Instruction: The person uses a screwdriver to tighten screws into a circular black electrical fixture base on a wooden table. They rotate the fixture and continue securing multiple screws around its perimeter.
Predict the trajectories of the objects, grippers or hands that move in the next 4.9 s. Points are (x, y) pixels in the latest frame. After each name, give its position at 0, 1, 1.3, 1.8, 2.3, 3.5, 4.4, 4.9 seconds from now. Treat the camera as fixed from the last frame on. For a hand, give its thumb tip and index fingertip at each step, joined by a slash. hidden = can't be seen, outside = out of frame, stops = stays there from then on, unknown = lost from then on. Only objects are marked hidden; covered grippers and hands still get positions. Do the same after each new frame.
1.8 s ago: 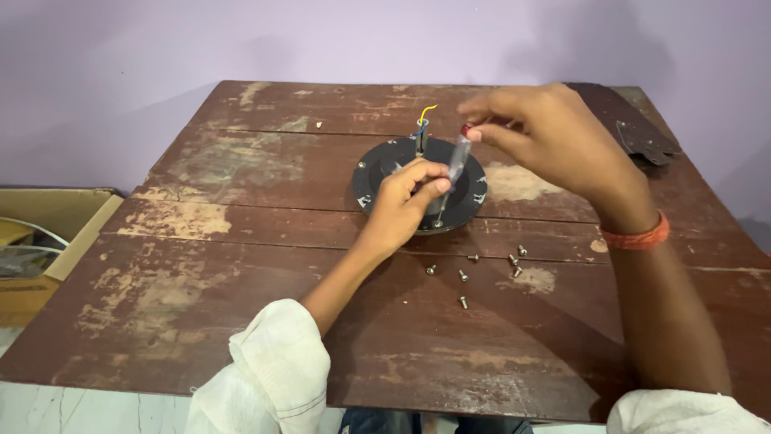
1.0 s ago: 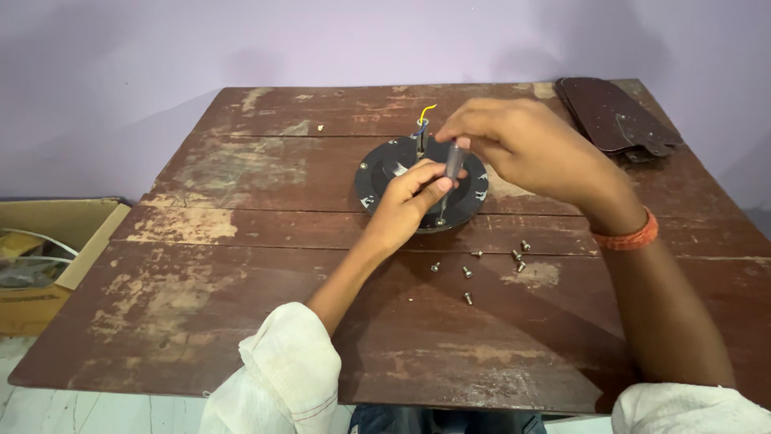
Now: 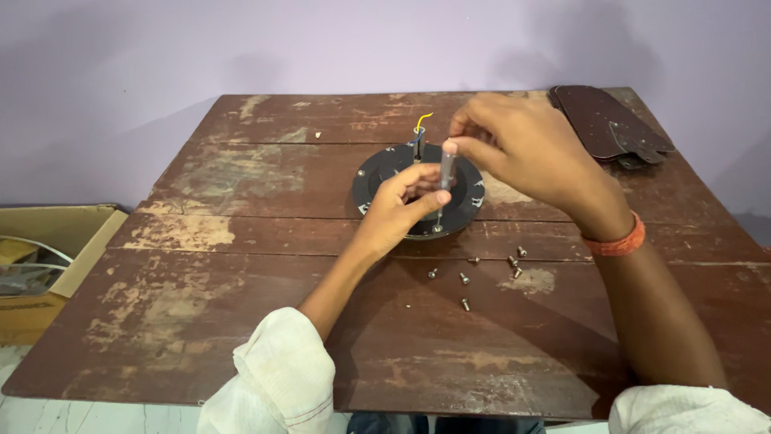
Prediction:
left hand: (444, 195)/(449, 175) (449, 197)/(453, 187) (451, 197)/(444, 189) (446, 195)/(449, 184) (440, 190)/(450, 189) (444, 198)/(441, 192) stops
right hand: (449, 147)/(461, 137) (458, 138)/(453, 133) (451, 151)/(485, 145) (451, 138)/(463, 135) (456, 143)/(445, 131) (450, 148)/(447, 132) (447, 142)/(465, 133) (449, 144)/(470, 133)

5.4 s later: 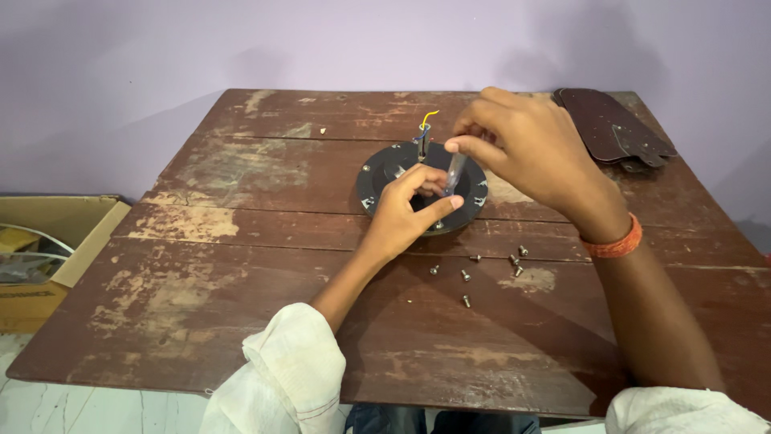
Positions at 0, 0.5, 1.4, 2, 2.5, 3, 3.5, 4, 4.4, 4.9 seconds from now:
left hand: (458, 202)/(448, 184) (447, 197)/(450, 187) (453, 198)/(446, 189) (455, 197)/(450, 191) (446, 191)/(456, 191) (447, 192)/(450, 188) (447, 191)/(448, 181) (450, 195)/(448, 187) (455, 200)/(450, 188) (449, 190)/(448, 188)
right hand: (452, 147)/(465, 136) (455, 144)/(455, 130) (451, 142)/(466, 131) (451, 142)/(466, 133) (452, 141)/(462, 131) (444, 145)/(487, 143) (449, 139)/(462, 131) (458, 132)/(471, 127) (449, 135)/(469, 126) (455, 140)/(453, 127)

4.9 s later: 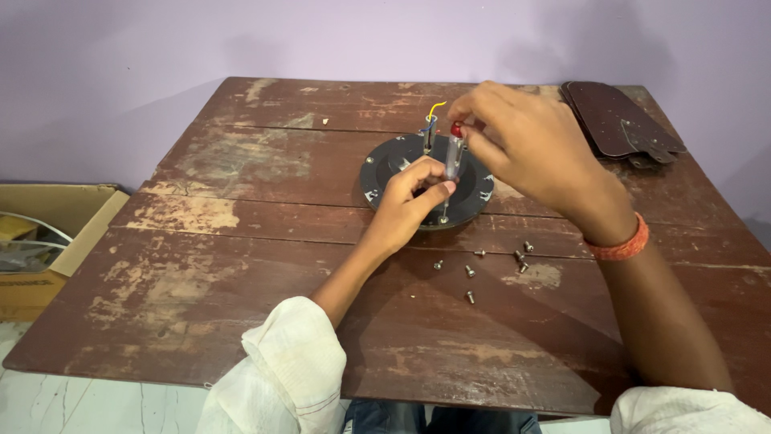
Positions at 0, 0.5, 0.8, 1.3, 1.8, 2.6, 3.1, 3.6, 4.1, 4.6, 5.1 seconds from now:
right hand: (461, 134)/(460, 120) (454, 135)/(468, 122) (464, 134)/(452, 127) (454, 131)/(474, 118) (460, 135)/(475, 124) (446, 142)/(481, 130) (454, 138)/(452, 124) (467, 133)/(469, 122) (466, 145)/(479, 125) (480, 141)/(478, 129) (474, 136)/(467, 126)

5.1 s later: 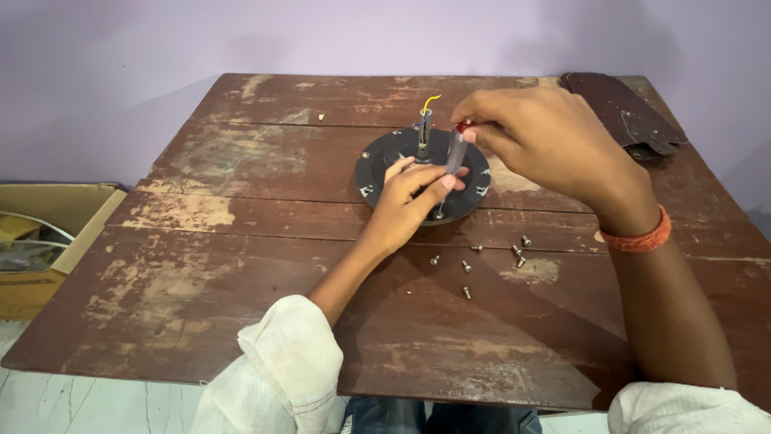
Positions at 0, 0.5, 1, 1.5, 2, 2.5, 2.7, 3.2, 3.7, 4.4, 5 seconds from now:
left hand: (449, 181)/(461, 183) (453, 184)/(459, 183) (451, 184)/(443, 177) (446, 180)/(443, 164) (445, 180)/(441, 172) (455, 188)/(440, 172) (451, 188)/(440, 174) (447, 185)/(441, 171) (445, 177)/(441, 169) (451, 184)/(440, 173) (448, 183)/(449, 170)
right hand: (468, 130)/(461, 120) (463, 133)/(459, 117) (455, 123)/(463, 114) (456, 126)/(461, 113) (456, 120)/(458, 108) (454, 119)/(483, 112) (456, 123)/(473, 113) (445, 128)/(478, 115) (451, 128)/(450, 114) (446, 129)/(458, 114) (465, 124)/(454, 116)

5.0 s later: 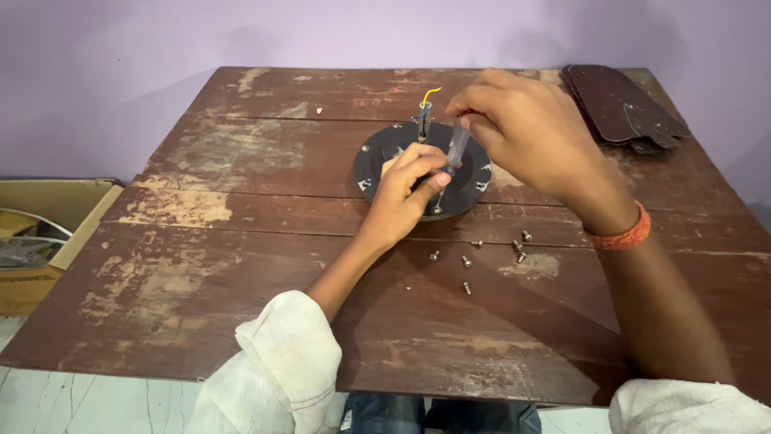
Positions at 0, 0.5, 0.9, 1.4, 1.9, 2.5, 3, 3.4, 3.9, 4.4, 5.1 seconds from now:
left hand: (448, 179)/(450, 165) (455, 188)/(450, 170) (455, 190)/(456, 167) (455, 198)/(458, 169) (451, 193)/(445, 165) (451, 199)/(445, 174) (452, 196)/(439, 179) (454, 193)/(439, 181) (449, 187)/(443, 166) stops
right hand: (466, 119)/(455, 110) (448, 131)/(453, 115) (460, 131)/(446, 114) (452, 132)/(468, 114) (466, 129)/(453, 114) (460, 125)/(464, 113) (480, 130)/(461, 109) (468, 128)/(449, 111) (455, 127)/(472, 101) (448, 132)/(456, 116) (453, 127)/(452, 109)

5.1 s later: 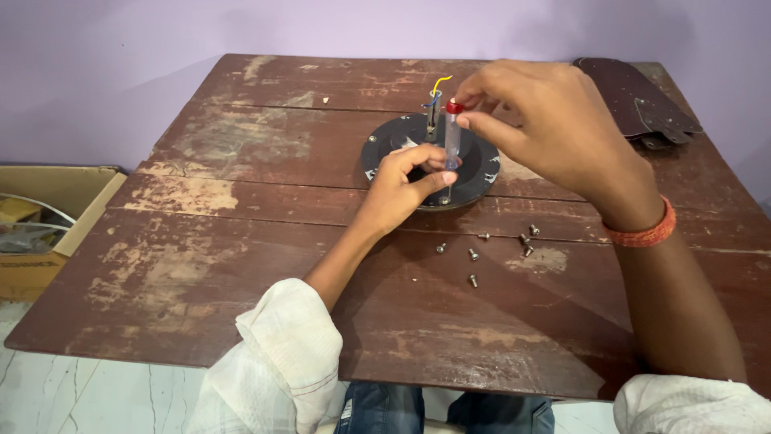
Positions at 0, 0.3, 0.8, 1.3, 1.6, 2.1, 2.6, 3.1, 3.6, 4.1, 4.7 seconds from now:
left hand: (452, 179)/(455, 163) (450, 178)/(450, 162) (450, 178)/(447, 166) (450, 178)/(447, 163) (449, 180)/(454, 160) (455, 183)/(452, 168) (457, 184)/(453, 162) (454, 186)/(452, 163) (457, 188)/(452, 158) (455, 188)/(448, 171) (455, 187)/(449, 178)
right hand: (463, 119)/(463, 100) (459, 122)/(461, 100) (460, 120)/(464, 101) (461, 116)/(461, 89) (458, 126)/(464, 103) (450, 137)/(493, 116) (478, 110)/(476, 98) (466, 119)/(490, 103) (467, 115)/(492, 103) (470, 117)/(468, 100) (469, 127)/(469, 110)

